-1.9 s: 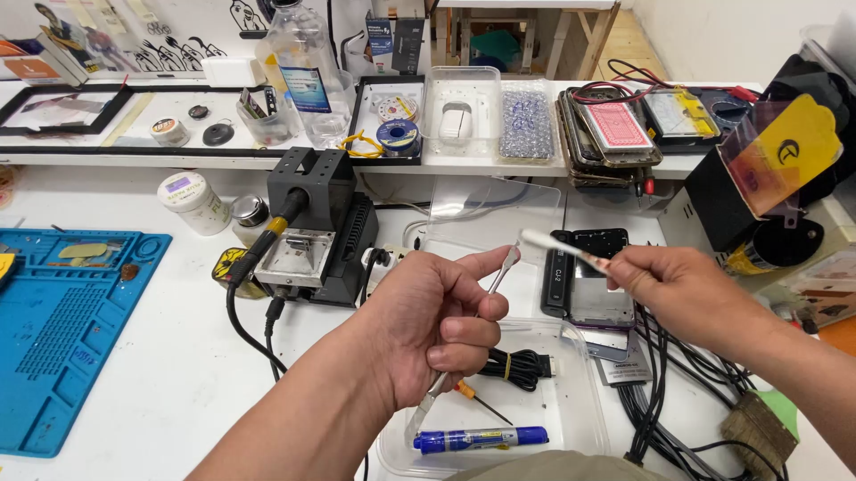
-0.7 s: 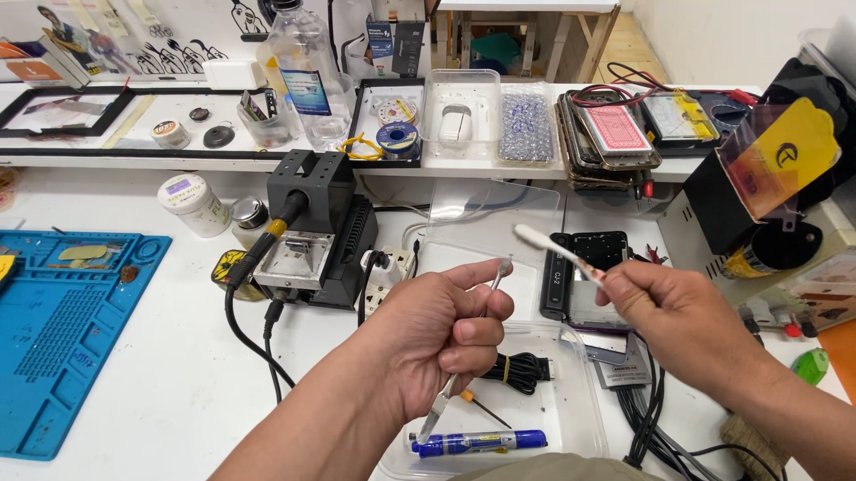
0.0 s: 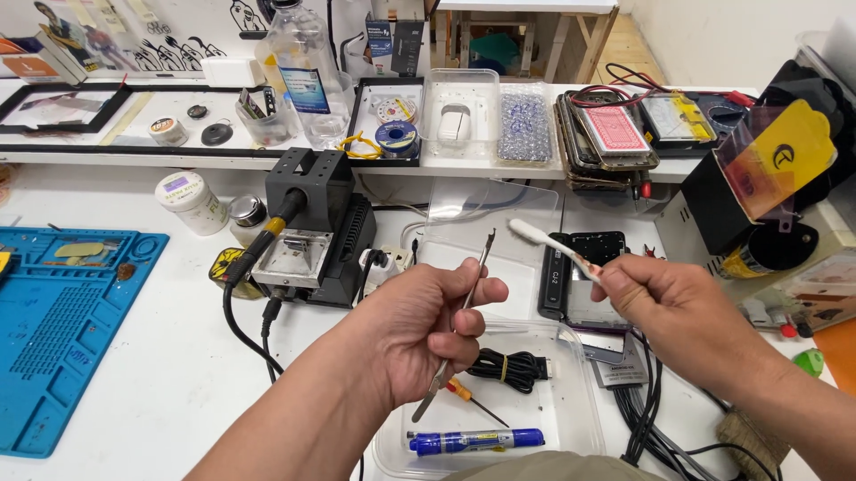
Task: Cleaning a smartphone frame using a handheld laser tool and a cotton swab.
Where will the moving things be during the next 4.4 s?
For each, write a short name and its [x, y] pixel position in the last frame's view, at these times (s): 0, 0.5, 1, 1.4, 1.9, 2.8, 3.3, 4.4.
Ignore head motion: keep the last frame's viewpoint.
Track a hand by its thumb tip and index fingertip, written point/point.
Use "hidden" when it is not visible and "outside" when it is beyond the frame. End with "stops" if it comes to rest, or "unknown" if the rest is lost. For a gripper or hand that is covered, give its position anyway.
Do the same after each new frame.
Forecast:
thin metal pry tool: [459, 323] [465, 316] [471, 291] [459, 306] [464, 264] [435, 221] [419, 196] [438, 263]
white toothbrush: [595, 274] [579, 281] [581, 276] [554, 292] [559, 307] [600, 302] [567, 285] [568, 278]
left hand: [472, 265]/[489, 291] [475, 292]/[502, 264] [463, 291]/[503, 253] [480, 244]/[497, 253] [457, 199]/[470, 202] [410, 167]/[421, 160] [378, 158]/[386, 156] [411, 214]/[427, 213]
right hand: [600, 277]/[603, 305] [581, 285]/[586, 315] [582, 278]/[589, 292] [553, 294]/[569, 309] [566, 310]/[567, 317] [609, 308]/[611, 335] [572, 285]/[563, 330] [584, 280]/[577, 317]

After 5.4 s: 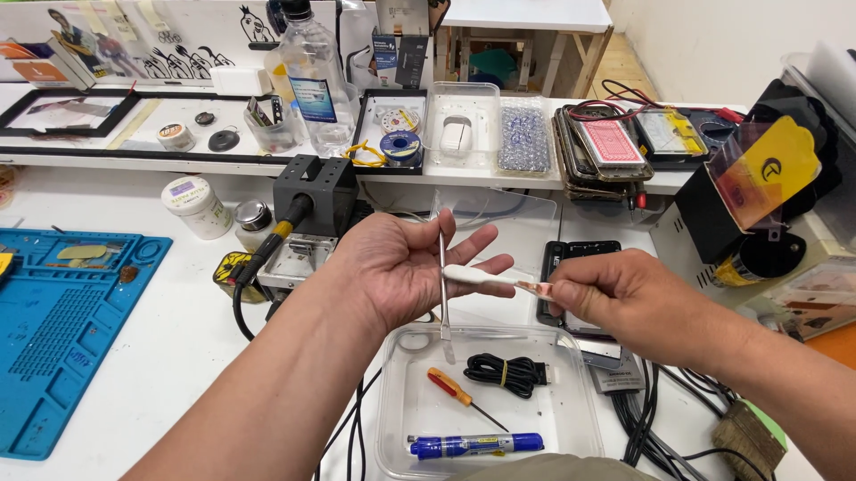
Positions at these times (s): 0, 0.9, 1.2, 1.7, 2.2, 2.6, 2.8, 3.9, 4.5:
thin metal pry tool: [443, 277] [443, 253] [439, 250] [488, 290] [529, 269] [490, 277] [496, 265] [436, 309] [480, 329]
white toothbrush: [542, 289] [535, 323] [574, 300] [547, 226] [638, 194] [604, 269] [569, 313] [624, 425] [611, 401]
left hand: [439, 222]/[451, 215] [437, 199]/[441, 197] [435, 193]/[443, 196] [500, 229]/[526, 246] [513, 278]/[542, 281] [479, 291]/[503, 282] [482, 287]/[508, 295] [436, 329]/[439, 351] [481, 346]/[467, 380]
right hand: [547, 290]/[561, 321] [544, 327]/[553, 348] [576, 297]/[581, 331] [520, 238]/[508, 258] [597, 200]/[586, 219] [611, 261]/[607, 297] [573, 310]/[575, 335] [620, 420]/[622, 420] [608, 402]/[605, 398]

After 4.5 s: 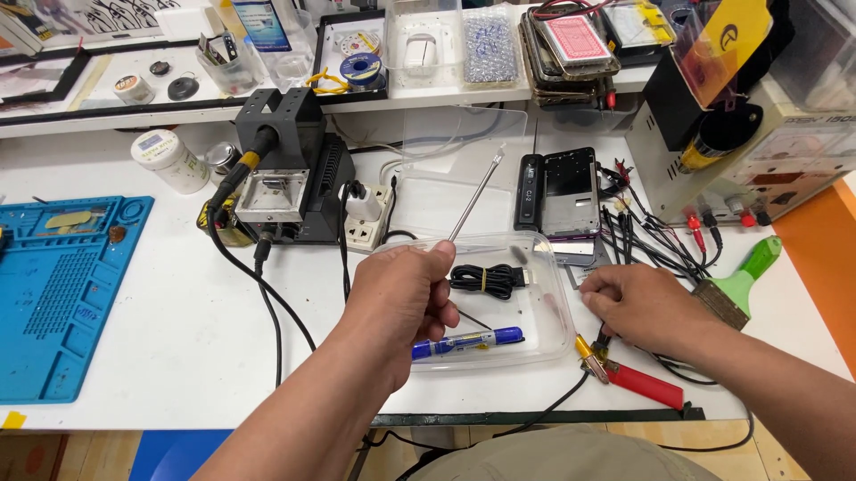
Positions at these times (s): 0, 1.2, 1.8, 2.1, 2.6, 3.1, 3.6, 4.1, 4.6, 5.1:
thin metal pry tool: [452, 238] [492, 262] [504, 280] [474, 260] [458, 291] [456, 334] stops
white toothbrush: [578, 285] [550, 301] [550, 301] [550, 301] [550, 301] [551, 300] [577, 258] [576, 224] [585, 230] [592, 262]
green-handled paintbrush: [738, 283] [741, 200] [777, 222] [736, 300] [740, 277] stops
black-handled scissors: [435, 247] [435, 247] [435, 247] [435, 247] [435, 247] [434, 244] [414, 246] [406, 228] [469, 252] [451, 317]
left hand: [450, 247]/[439, 279] [483, 284]/[495, 289] [493, 294]/[497, 304] [466, 273]/[468, 291] [398, 291]/[401, 291] [403, 254]/[401, 248] [424, 238]/[423, 228] [427, 241]/[426, 230] [440, 262]/[454, 262] [435, 320]/[440, 312]
right hand: [587, 300]/[585, 298] [685, 212]/[685, 216] [744, 220]/[780, 220] [734, 290]/[733, 309] [658, 251]/[650, 241] [585, 351]/[594, 354] [588, 316]/[602, 338] [586, 288]/[599, 311] [589, 283]/[600, 297] [587, 307]/[600, 314]

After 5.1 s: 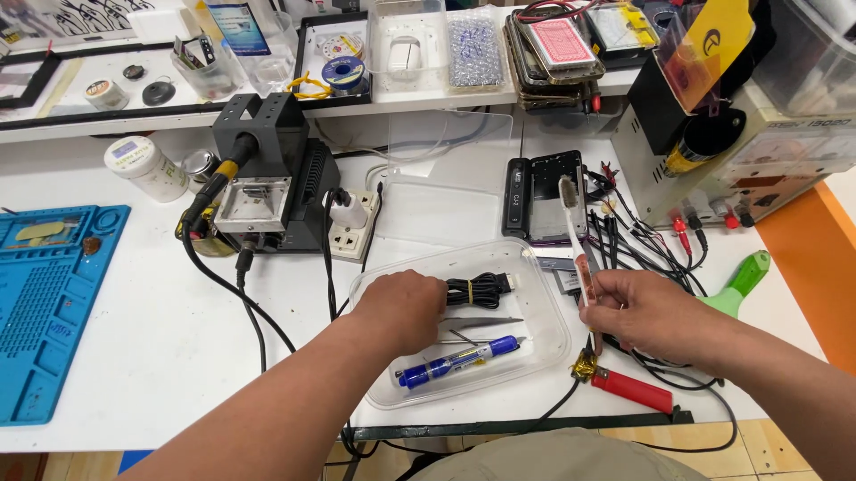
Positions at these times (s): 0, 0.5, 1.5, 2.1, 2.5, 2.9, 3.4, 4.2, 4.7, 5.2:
white toothbrush: [583, 271] [627, 259] [688, 186] [586, 168] [573, 171] [556, 177] [549, 179] [547, 179] [549, 184] [547, 188]
black CJ-2 handheld tool with metal tip: [516, 199] [516, 199] [537, 206] [528, 217] [512, 229] [505, 245] [496, 245] [497, 242] [502, 252] [497, 254]
left hand: [425, 327]/[430, 318] [501, 211]/[480, 212] [561, 187]/[528, 214] [549, 273]/[484, 255] [538, 299]/[496, 253] [476, 324]/[518, 253] [464, 321]/[509, 253] [467, 257]/[518, 250] [499, 235]/[529, 239] [498, 235]/[520, 257]
right hand: [577, 313]/[590, 318] [604, 318]/[624, 330] [616, 240]/[626, 245] [546, 179]/[545, 207] [539, 174]/[506, 223] [527, 181]/[487, 237] [521, 185]/[482, 237] [520, 182]/[485, 236] [517, 190]/[497, 232] [515, 192]/[512, 220]

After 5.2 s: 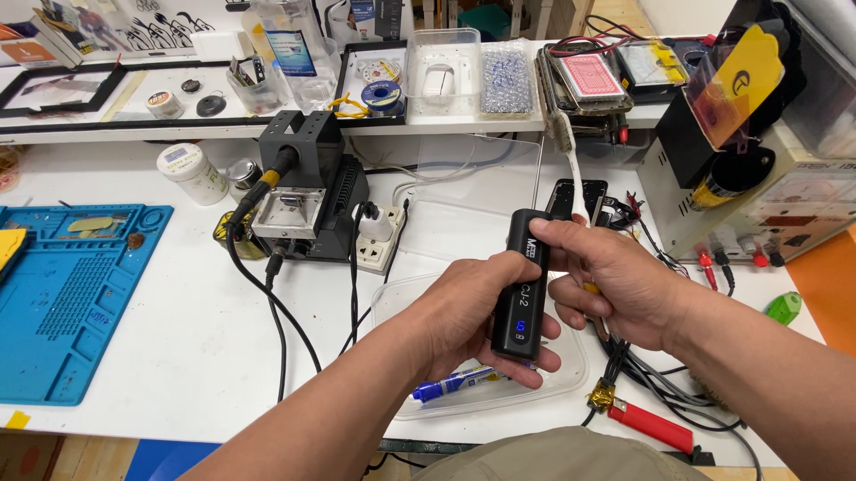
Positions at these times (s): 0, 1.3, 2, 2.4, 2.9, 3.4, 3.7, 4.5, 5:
white toothbrush: [582, 224] [602, 217] [599, 217] [597, 218] [593, 219] [594, 220] [594, 219] [596, 214] [596, 211]
black CJ-2 handheld tool with metal tip: [523, 285] [541, 281] [540, 274] [537, 277] [536, 281] stops
left hand: [527, 266]/[546, 288] [509, 286]/[561, 291] [523, 257]/[553, 275] [518, 250]/[554, 278] [516, 262]/[554, 282] [519, 273]/[555, 267] [519, 265]/[556, 257] [511, 265]/[553, 270] [509, 263]/[549, 267]
right hand: [544, 224]/[539, 251] [566, 215]/[511, 253] [567, 207]/[518, 240] [564, 213]/[521, 245] [560, 217]/[520, 247] [562, 218]/[520, 244] [558, 218]/[520, 247] [555, 220]/[525, 264] [553, 218]/[514, 261]

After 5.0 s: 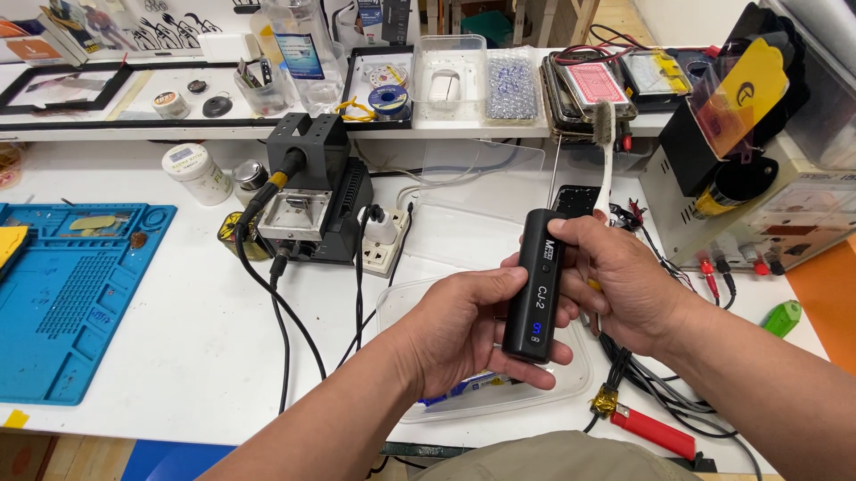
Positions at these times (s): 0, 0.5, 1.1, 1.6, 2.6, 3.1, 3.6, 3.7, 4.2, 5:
white toothbrush: [602, 215] [601, 218] [603, 222] [586, 246] [583, 283] [593, 285] [611, 252] [611, 251] [628, 259] [621, 268]
black CJ-2 handheld tool with metal tip: [535, 286] [536, 284] [539, 291] [513, 316] [483, 332] [480, 332] [482, 340] [482, 339] [484, 327] [475, 307]
left hand: [516, 266]/[555, 270] [519, 264]/[557, 271] [520, 269]/[556, 272] [514, 257]/[549, 295] [510, 274]/[510, 312] [508, 281]/[507, 313] [507, 287]/[508, 320] [507, 288]/[508, 320] [517, 286]/[510, 316] [509, 305]/[483, 314]
right hand: [560, 222]/[520, 264] [564, 220]/[521, 261] [564, 230]/[527, 271] [542, 255]/[545, 284] [581, 291]/[579, 309] [594, 294]/[591, 305] [613, 263]/[603, 275] [614, 261]/[604, 275] [633, 251]/[611, 282] [632, 257]/[622, 294]

